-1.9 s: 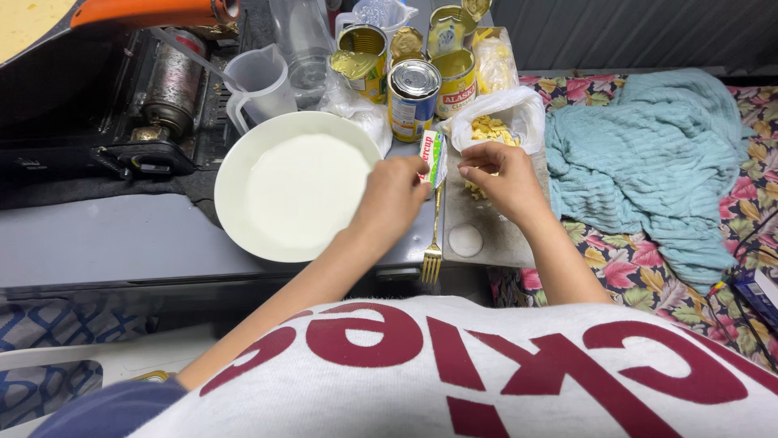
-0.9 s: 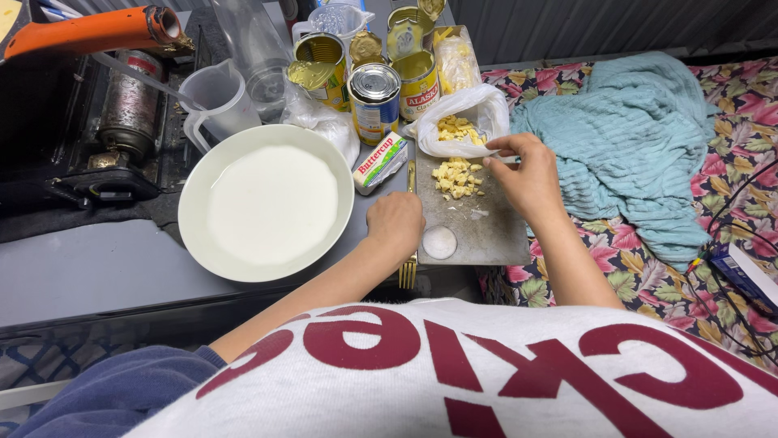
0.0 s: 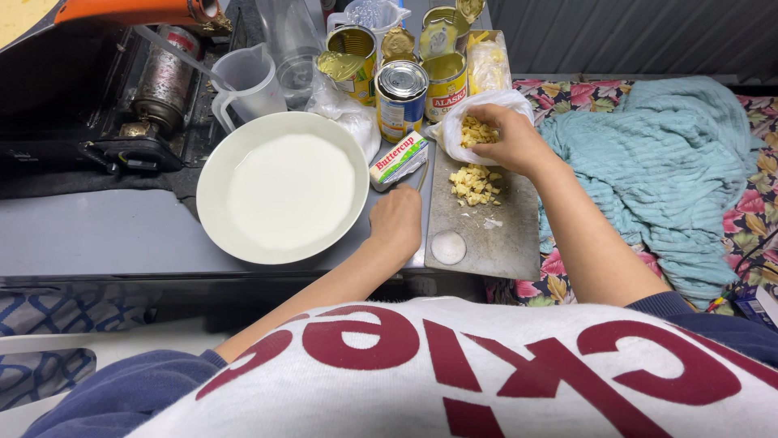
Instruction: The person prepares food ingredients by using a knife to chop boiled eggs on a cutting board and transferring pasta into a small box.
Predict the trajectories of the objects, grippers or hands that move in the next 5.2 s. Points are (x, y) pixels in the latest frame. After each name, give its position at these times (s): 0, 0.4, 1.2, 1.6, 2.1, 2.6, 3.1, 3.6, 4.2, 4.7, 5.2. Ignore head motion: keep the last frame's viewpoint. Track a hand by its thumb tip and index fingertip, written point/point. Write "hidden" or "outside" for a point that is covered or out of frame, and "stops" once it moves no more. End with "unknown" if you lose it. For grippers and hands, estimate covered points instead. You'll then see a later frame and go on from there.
gold fork: (421, 186) (432, 158) (441, 149) (440, 155) (439, 152) (435, 156) (430, 151) (433, 153) (468, 209) (467, 222) (485, 216)
small yellow food piece: hidden hidden hidden hidden hidden hidden (476, 84) (493, 74) (517, 210) (509, 207) (509, 207)
left hand: (404, 213)/(406, 206) (422, 193)/(417, 173) (418, 180)/(423, 163) (420, 178)/(424, 166) (419, 174)/(423, 165) (426, 164)/(431, 163) (424, 159)/(428, 158) (426, 162)/(430, 159) (453, 214)/(462, 211) (460, 227)/(479, 210) (471, 226)/(477, 213)
right hand: (473, 150)/(472, 110) (477, 146)/(476, 115) (479, 149)/(473, 119) (477, 144)/(471, 120) (482, 131)/(481, 119) (496, 68)/(496, 60) (476, 98)/(471, 78) (502, 76)/(505, 70) (523, 218)/(526, 210) (515, 216)/(522, 208) (511, 216)/(518, 210)

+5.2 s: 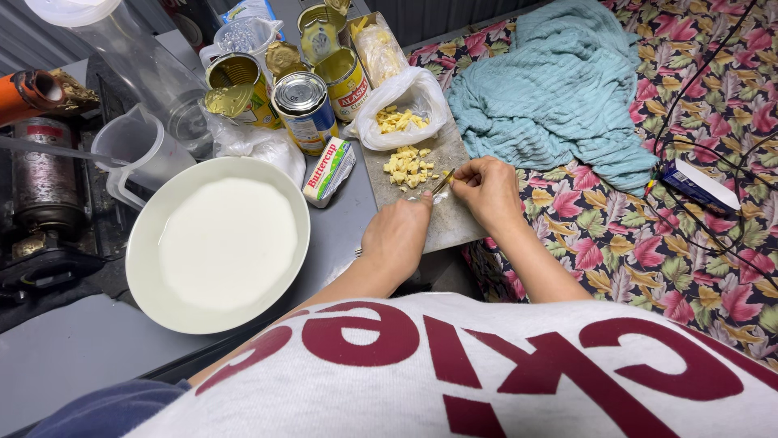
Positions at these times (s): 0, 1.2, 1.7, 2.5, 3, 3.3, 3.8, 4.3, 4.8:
gold fork: (428, 198) (425, 203) (424, 201) (426, 210) (434, 203) (407, 202) (381, 190) (376, 169) (373, 135)
small yellow food piece: (451, 176) (445, 180) (441, 180) (452, 182) (452, 183) (427, 177) hidden hidden hidden
left hand: (421, 211)/(422, 195) (401, 235)/(424, 194) (394, 237)/(421, 189) (405, 245)/(430, 202) (406, 235)/(433, 192) (383, 238)/(411, 195) (364, 211)/(383, 188) (367, 186)/(375, 167) (365, 155)/(373, 135)
right hand: (456, 184)/(461, 176) (455, 184)/(458, 177) (458, 183)/(460, 174) (460, 189)/(463, 178) (461, 188)/(463, 181) (451, 189)/(450, 182) (418, 175)/(408, 163) (392, 64)/(388, 57) (367, 22)/(371, 5)

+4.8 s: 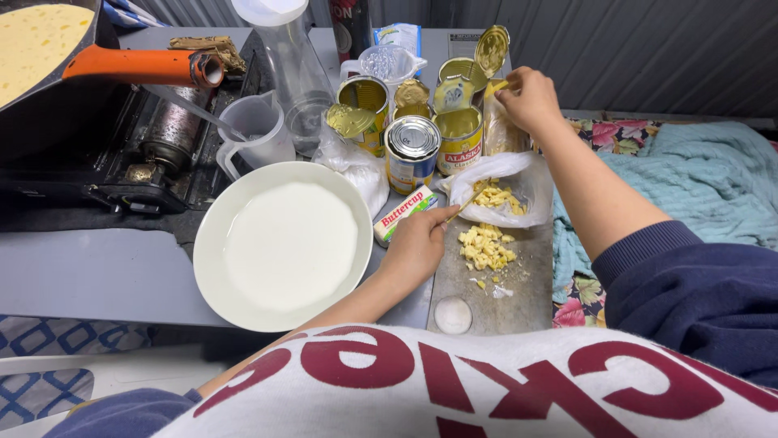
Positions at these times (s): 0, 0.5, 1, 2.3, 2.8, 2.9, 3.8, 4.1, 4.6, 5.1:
small clear plastic bag of food: (502, 125) (498, 126) (499, 128) (504, 118) (508, 116) (511, 115) (537, 96) (534, 101) (540, 88) (539, 93)
left hand: (441, 225)/(457, 210) (446, 215)/(461, 201) (446, 217)/(459, 203) (454, 219)/(469, 204) (451, 222)/(467, 208) (451, 223)/(466, 207) (451, 227)/(468, 211) (454, 228)/(470, 214) (456, 225)/(472, 209) (459, 222)/(474, 209)
right hand: (498, 93)/(508, 78) (487, 95)/(500, 78) (481, 99)/(494, 86) (516, 112)/(525, 111) (529, 103)/(531, 112) (533, 102)/(532, 110) (568, 71)/(562, 75) (567, 74)/(561, 80) (578, 68)/(567, 70) (574, 69)/(565, 71)

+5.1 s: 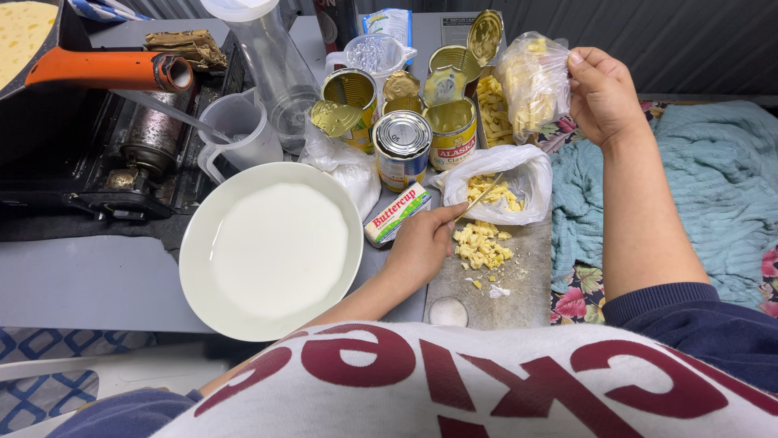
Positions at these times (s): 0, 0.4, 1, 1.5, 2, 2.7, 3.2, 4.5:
gold fork: (463, 212) (463, 212) (459, 201) (462, 197) (466, 202) (460, 214) (460, 222) (443, 258)
small clear plastic bag of food: (534, 83) (546, 64) (485, 21) (467, 43) (499, 45) stops
small cardboard box of yellow strips: (496, 111) (496, 111) (496, 111) (496, 111) (505, 106) (580, 92) (603, 256) (527, 354)
left hand: (449, 224)/(466, 209) (447, 225)/(466, 208) (441, 218)/(459, 198) (445, 214)/(462, 194) (452, 214)/(469, 198) (448, 223)/(465, 210) (455, 225)/(472, 210) (438, 262)/(454, 239)
right hand: (573, 54)/(563, 56) (588, 34)/(578, 35) outside (490, 39)/(494, 37) (525, 126)/(533, 121) (613, 100)/(618, 93) (637, 261)/(634, 254) (538, 363)/(552, 310)

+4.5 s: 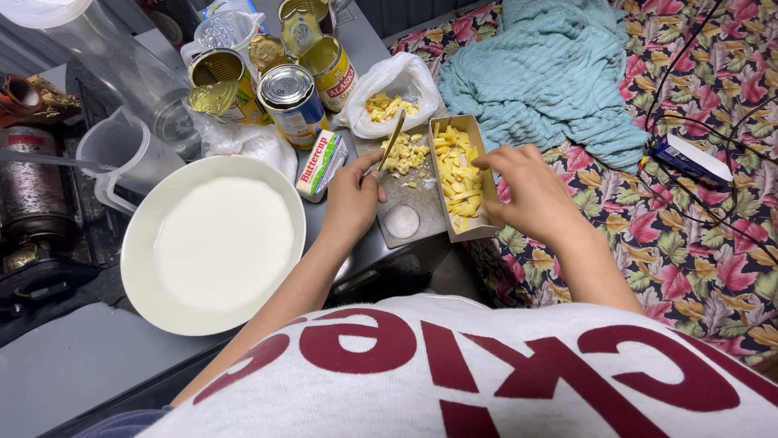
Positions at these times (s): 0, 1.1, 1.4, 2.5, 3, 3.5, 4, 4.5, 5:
gold fork: (378, 170) (410, 198) (421, 205) (319, 250) (322, 254) (320, 227) (368, 223) (422, 224) (450, 213)
small cardboard box of yellow strips: (463, 176) (464, 178) (460, 181) (353, 220) (358, 231) (352, 217) stops
small yellow food strip: hidden hidden hidden hidden hidden (352, 210) (422, 169) (453, 177) (458, 173)
left hand: (375, 174)/(380, 150) (431, 194)/(420, 177) (434, 207)/(428, 211) (320, 261)/(324, 266) (319, 275)/(324, 271) (326, 245)/(319, 245) (366, 220)/(375, 205) (420, 233)/(422, 199) (445, 248)/(447, 206)
right hand: (491, 210)/(480, 162) (473, 215)/(468, 169) (466, 214)/(465, 179) (357, 223)/(356, 213) (366, 234)/(366, 225) (356, 213)/(351, 203) (425, 172)/(422, 161) (453, 183)/(453, 169) (463, 182)/(463, 170)

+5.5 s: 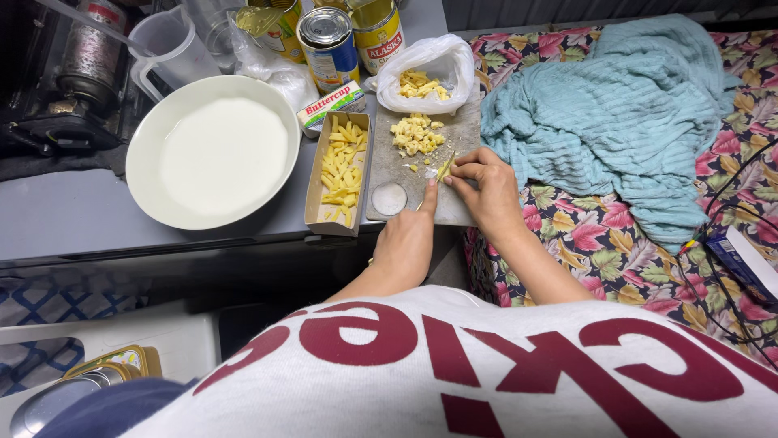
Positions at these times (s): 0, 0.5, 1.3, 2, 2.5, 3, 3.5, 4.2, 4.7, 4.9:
gold fork: (423, 203) (422, 207) (401, 199) (395, 209) (394, 206) (403, 196) (389, 213) (391, 210) stops
pinch of yellow food strips: hidden hidden hidden hidden hidden hidden hidden hidden (416, 148) (428, 169)
left hand: (413, 229)/(427, 179) (396, 257)/(415, 203) (389, 209)/(409, 190) (389, 214)/(403, 193) (388, 213)/(402, 191) (396, 218)/(407, 191) (386, 219)/(403, 194) (388, 218)/(401, 220) (391, 214)/(402, 188) (393, 213)/(403, 185)
right hand: (450, 179)/(452, 168) (449, 180)/(454, 168) (440, 176)/(439, 151) (454, 150)/(459, 127) (454, 163)/(446, 153) (346, 175)/(339, 147) (341, 205)/(342, 166) (344, 182)/(343, 175) (422, 154)/(422, 142) (438, 175)/(442, 162)

